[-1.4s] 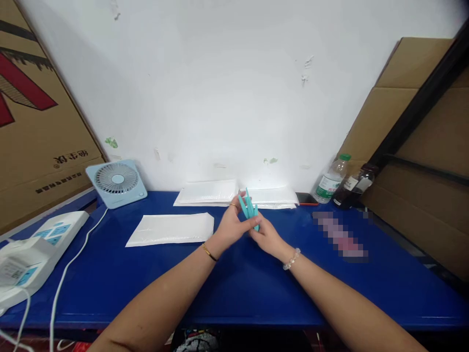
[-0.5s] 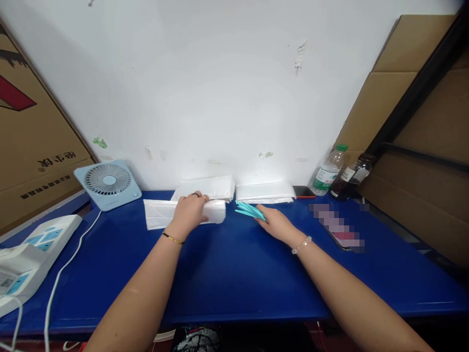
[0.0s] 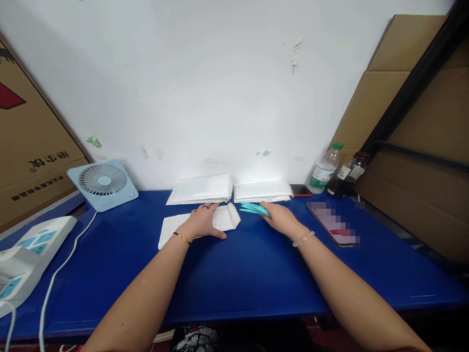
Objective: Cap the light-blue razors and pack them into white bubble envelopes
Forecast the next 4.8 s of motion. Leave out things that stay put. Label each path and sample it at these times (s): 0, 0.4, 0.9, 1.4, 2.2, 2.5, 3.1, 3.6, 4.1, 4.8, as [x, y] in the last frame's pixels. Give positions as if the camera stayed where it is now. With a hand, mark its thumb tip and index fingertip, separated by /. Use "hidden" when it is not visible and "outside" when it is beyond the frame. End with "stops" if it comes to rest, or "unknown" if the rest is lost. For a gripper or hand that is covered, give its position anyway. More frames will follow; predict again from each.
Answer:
bunch of light-blue razors: [254, 209] [250, 216] [251, 222] [251, 223] [255, 225] [251, 226] [250, 226] [246, 226] stops
white bubble envelope: [198, 226] [202, 227] [206, 231] stops
left hand: [225, 239]/[220, 204] [227, 234]/[230, 212] [237, 239]/[239, 215] [237, 240]/[238, 213] [238, 240]/[238, 213] [238, 240]/[239, 214] [239, 239]/[238, 212] [239, 241]/[239, 211] [238, 249]/[240, 211] [236, 245]/[239, 209]
right hand: [264, 214]/[262, 211] [265, 215]/[259, 215] [255, 227]/[246, 217] [257, 222]/[258, 223] [275, 196]/[261, 196] [276, 196]/[261, 194] [263, 236]/[264, 231] [259, 221]/[253, 214] [256, 224]/[255, 223] [255, 227]/[251, 222]

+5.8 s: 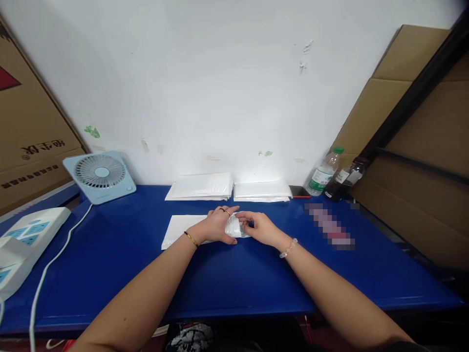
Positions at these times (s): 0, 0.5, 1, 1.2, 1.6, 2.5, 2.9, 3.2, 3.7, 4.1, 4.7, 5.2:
white bubble envelope: [204, 229] [206, 229] [206, 229] [206, 229] [226, 225] [224, 227] [235, 221] [232, 223] [242, 210] [257, 197] [259, 187] [261, 187]
white bubble envelope: [201, 186] [201, 186] [201, 186] [201, 186] [201, 186] [201, 186] [201, 186] [201, 186] [201, 186] [201, 186] [199, 187] [214, 192]
left hand: [236, 246]/[239, 207] [237, 246]/[239, 207] [237, 241]/[237, 205] [235, 224]/[233, 204] [241, 238]/[248, 224] [255, 246]/[258, 227] [249, 241]/[252, 214] [248, 236]/[256, 225] [232, 219]/[237, 211] [224, 200]/[222, 192] [212, 195]/[212, 197] [218, 201]/[217, 202]
right hand: [249, 227]/[238, 216] [254, 230]/[241, 215] [253, 227]/[243, 217] [245, 224]/[249, 226] [255, 217]/[259, 221] [259, 221]/[265, 226] [265, 216]/[269, 219] [257, 226]/[259, 223] [262, 209]/[260, 204] [283, 188]/[281, 191] [265, 178]/[267, 175] [238, 189]/[240, 193]

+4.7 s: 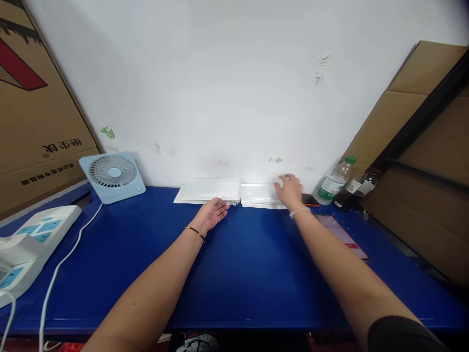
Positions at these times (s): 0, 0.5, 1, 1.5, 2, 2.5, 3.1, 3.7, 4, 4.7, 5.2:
white bubble envelope: [209, 190] [224, 196] [242, 210] [231, 201] [218, 196] [185, 217] [183, 225] stops
bunch of light-blue razors: hidden hidden hidden [259, 216] [272, 218] [261, 226] [266, 234] [270, 244] stops
light-blue razor: hidden hidden hidden hidden hidden hidden [264, 219] [258, 225] [256, 228] [256, 221] [257, 217]
light-blue razor: hidden hidden hidden hidden hidden hidden hidden hidden hidden [260, 233] [260, 224]
left hand: [222, 199]/[222, 201] [228, 205]/[227, 206] [213, 189]/[221, 189] [221, 182]/[214, 172] [204, 170]/[202, 167] [219, 220]/[215, 194] [262, 242]/[260, 225] [250, 222]/[248, 221] [252, 229]/[250, 229] [251, 222]/[250, 219] [252, 223]/[249, 225]
right hand: [275, 184]/[276, 181] [249, 194]/[251, 198] [264, 215]/[264, 216] [270, 217]/[269, 213] [256, 227]/[253, 220] [270, 227]/[267, 212] [276, 231]/[270, 223] [271, 227]/[271, 229] [264, 228]/[263, 226] [274, 225]/[275, 223] [273, 225]/[275, 225]

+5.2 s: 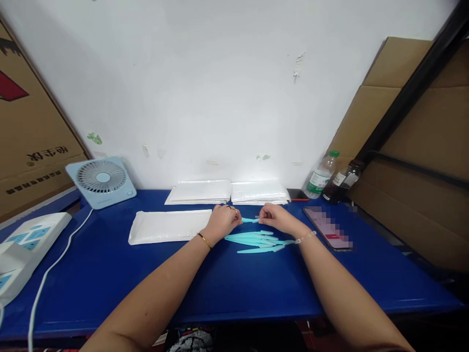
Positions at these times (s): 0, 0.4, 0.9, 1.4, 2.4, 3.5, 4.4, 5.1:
light-blue razor: hidden [253, 234] [250, 219] [248, 217] [248, 217] [248, 217] hidden hidden
light-blue razor: hidden hidden [249, 233] [249, 231] [248, 223] hidden hidden hidden
light-blue razor: hidden hidden hidden hidden [270, 242] [260, 236] [240, 210] hidden
light-blue razor: hidden hidden hidden hidden hidden [249, 243] [249, 243] [249, 225]
left hand: [240, 221]/[238, 223] [239, 221]/[238, 218] [238, 219]/[236, 223] [242, 230]/[239, 227] [241, 229]/[239, 232] [244, 224]/[241, 224] [230, 210]/[227, 215] [242, 223]/[237, 228]
right hand: [261, 222]/[263, 221] [266, 228]/[268, 225] [265, 222]/[266, 222] [258, 234]/[259, 230] [268, 231]/[268, 231] [282, 243]/[279, 239] [272, 219]/[265, 213] [265, 226]/[264, 228]

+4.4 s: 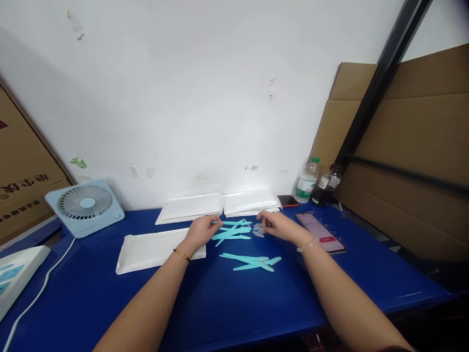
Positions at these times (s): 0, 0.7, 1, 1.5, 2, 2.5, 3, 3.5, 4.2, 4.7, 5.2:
light-blue razor: [245, 257] [243, 238] [243, 232] hidden hidden hidden hidden hidden hidden hidden hidden
light-blue razor: [257, 265] [257, 265] [257, 265] [250, 264] [229, 241] hidden hidden hidden hidden hidden hidden
light-blue razor: [251, 262] [251, 262] [251, 262] [251, 262] [251, 262] [243, 252] [244, 247] [231, 241] [234, 243] [241, 256] [240, 263]
clear plastic razor cap: hidden hidden hidden hidden hidden [259, 249] [257, 244] [255, 229] [250, 239] [253, 252] [257, 257]
left hand: [223, 225]/[220, 230] [235, 237]/[231, 243] [233, 233]/[230, 236] [244, 249]/[239, 247] [234, 236]/[233, 234] [239, 252]/[235, 255] [241, 250]/[240, 252] [227, 245]/[226, 248] [229, 248]/[228, 250] [237, 257]/[235, 260] [232, 245]/[229, 247]
right hand: [265, 230]/[258, 224] [259, 238]/[258, 239] [261, 231]/[261, 232] [271, 264]/[269, 257] [264, 228]/[263, 228] [258, 246]/[258, 243] [259, 246]/[260, 246] [260, 233]/[262, 233] [255, 242]/[256, 242] [253, 250]/[254, 250] [259, 239]/[260, 239]

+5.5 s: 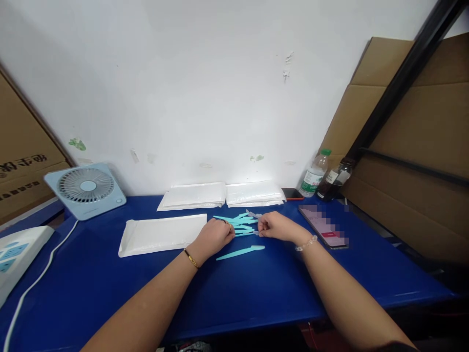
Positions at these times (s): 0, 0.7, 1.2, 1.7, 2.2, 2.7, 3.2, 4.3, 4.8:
light-blue razor: [241, 234] [242, 237] [236, 247] stops
clear plastic razor cap: [257, 234] [250, 236] [252, 243] stops
clear plastic razor cap: hidden hidden [268, 233] [268, 225] [259, 236] [258, 234] stops
left hand: [234, 233]/[230, 240] [236, 237]/[234, 242] [230, 232]/[228, 233] [230, 234]/[226, 241] [227, 236]/[226, 242] [227, 235]/[227, 241] [233, 233]/[233, 233] [229, 220]/[229, 223] [230, 219]/[226, 226]
right hand: [261, 235]/[262, 235] [254, 237]/[254, 239] [274, 233]/[269, 230] [272, 233]/[266, 229] [262, 237]/[262, 236] [263, 235]/[263, 236] [263, 229]/[261, 230] [269, 234]/[267, 229] [267, 234]/[267, 231]

